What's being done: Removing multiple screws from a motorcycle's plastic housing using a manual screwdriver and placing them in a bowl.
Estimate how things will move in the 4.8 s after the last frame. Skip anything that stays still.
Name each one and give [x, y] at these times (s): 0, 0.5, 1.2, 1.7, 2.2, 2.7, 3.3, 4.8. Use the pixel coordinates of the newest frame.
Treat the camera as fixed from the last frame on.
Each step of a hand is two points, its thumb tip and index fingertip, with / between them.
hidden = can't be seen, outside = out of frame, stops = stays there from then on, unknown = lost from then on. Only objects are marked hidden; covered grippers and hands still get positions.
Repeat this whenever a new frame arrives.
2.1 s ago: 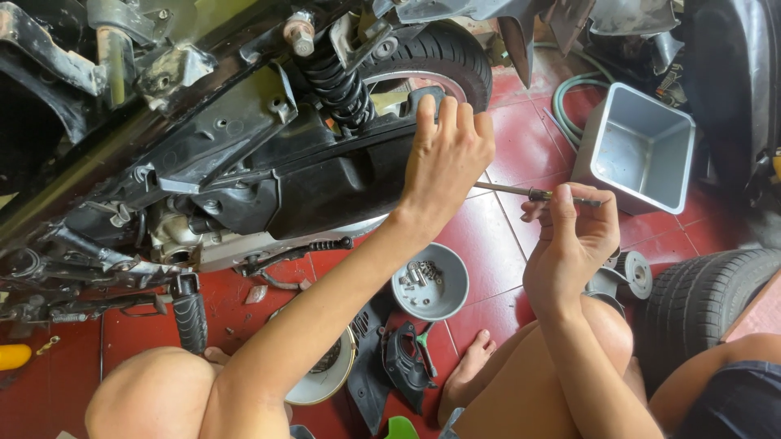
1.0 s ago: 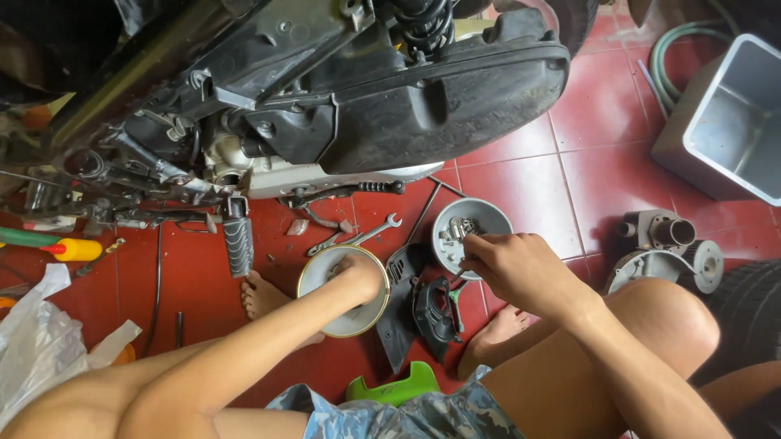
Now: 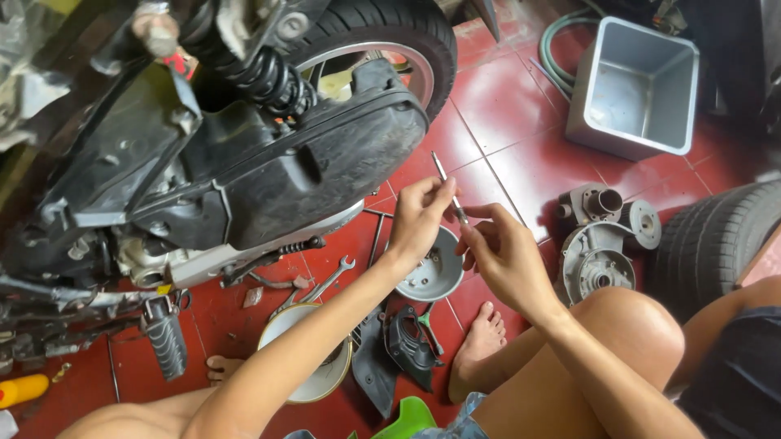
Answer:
left hand: [456, 179]/[465, 190] [444, 169]/[453, 183] [443, 170]/[448, 181] [445, 165]/[446, 178] [440, 164]/[448, 175] [432, 165]/[449, 176] [446, 167]/[446, 180] [451, 171]/[448, 186]
right hand: [465, 229]/[462, 211] [449, 219]/[444, 206] [452, 212]/[448, 205] [465, 218]/[441, 227] [457, 216]/[437, 231] [445, 217]/[434, 228] [474, 208]/[446, 221] [459, 213]/[438, 225]

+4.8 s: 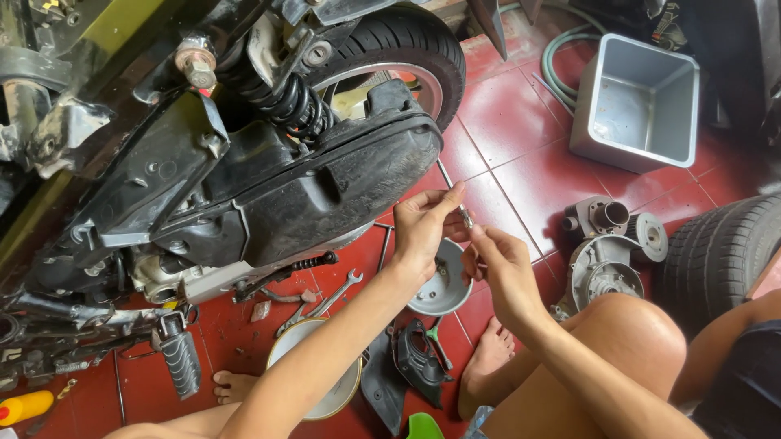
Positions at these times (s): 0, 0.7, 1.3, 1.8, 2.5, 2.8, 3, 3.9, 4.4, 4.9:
left hand: [465, 185]/[462, 200] [456, 184]/[469, 193] [449, 185]/[464, 194] [463, 187]/[463, 205] [455, 188]/[460, 199] [462, 191]/[457, 203] [460, 189]/[462, 201] [458, 188]/[456, 201] [452, 183]/[459, 193] [442, 178]/[450, 181]
right hand: [475, 227]/[453, 239] [476, 238]/[472, 242] [464, 235]/[449, 242] [461, 236]/[459, 241] [466, 234]/[460, 237] [457, 235]/[458, 238] [465, 234]/[461, 239] [453, 243]/[461, 247] [463, 244]/[444, 249] [458, 241]/[456, 250]

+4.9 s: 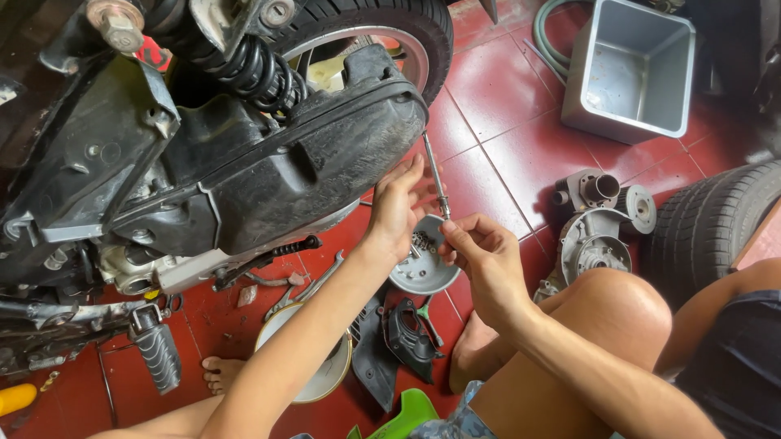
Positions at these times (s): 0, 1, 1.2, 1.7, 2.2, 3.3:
metal screwdriver: [443, 201] [454, 201] [455, 203] [439, 231] [431, 304] [398, 266]
left hand: [427, 155]/[435, 159] [425, 135]/[433, 130] [422, 138]/[433, 135] [434, 165]/[443, 174] [408, 220]/[405, 243] [345, 240]/[333, 180]
right hand: [444, 223]/[442, 233] [450, 223]/[466, 228] [449, 225]/[463, 230] [436, 255]/[439, 258] [420, 322]/[420, 326] [386, 295]/[389, 277]

